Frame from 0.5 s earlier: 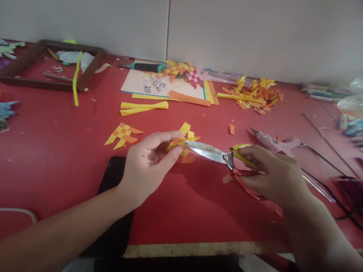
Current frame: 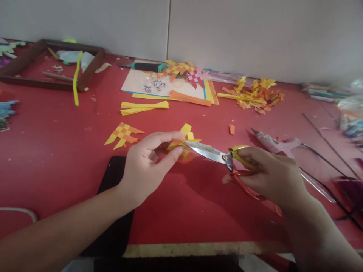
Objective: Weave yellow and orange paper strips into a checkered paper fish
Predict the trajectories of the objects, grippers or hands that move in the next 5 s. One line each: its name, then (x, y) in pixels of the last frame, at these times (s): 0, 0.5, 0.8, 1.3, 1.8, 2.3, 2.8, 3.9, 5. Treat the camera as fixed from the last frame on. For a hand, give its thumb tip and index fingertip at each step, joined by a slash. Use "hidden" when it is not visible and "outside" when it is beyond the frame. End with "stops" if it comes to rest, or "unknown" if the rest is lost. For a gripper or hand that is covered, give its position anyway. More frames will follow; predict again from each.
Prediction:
yellow and orange woven paper fish: (183, 143) (183, 142) (183, 141) (178, 143) (197, 177) (192, 171) (183, 161) (188, 151) (191, 146)
scissors with red and yellow handles: (229, 159) (229, 160) (229, 158) (226, 148) (218, 149) (218, 149) (220, 150) (264, 153) (264, 148)
small yellow paper scrap: hidden hidden hidden hidden (221, 168) (231, 134) stops
left hand: (182, 148)/(183, 136) (181, 148)/(184, 135) (182, 147)/(182, 133) (175, 139)/(175, 131) (200, 172)/(203, 165) (196, 167)/(193, 156) (189, 159)/(183, 138) (187, 149)/(181, 132) (182, 147)/(175, 149)
right hand: (225, 173)/(237, 156) (223, 170)/(238, 158) (223, 170)/(239, 158) (230, 157)/(238, 151) (222, 166)/(220, 156) (236, 138)/(231, 136) (235, 167)/(230, 160) (235, 164)/(239, 161) (247, 156)/(237, 163)

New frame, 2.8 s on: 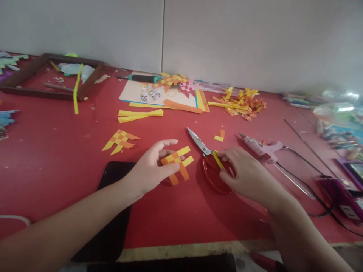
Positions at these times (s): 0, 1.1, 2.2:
yellow and orange woven paper fish: (176, 164) (180, 154) (182, 149)
scissors with red and yellow handles: (209, 153) (238, 153) (236, 149)
left hand: (181, 162)/(177, 143) (179, 152)/(174, 137) (174, 151)/(168, 153)
right hand: (225, 169)/(220, 162) (222, 165)/(227, 163) (230, 157)/(225, 165)

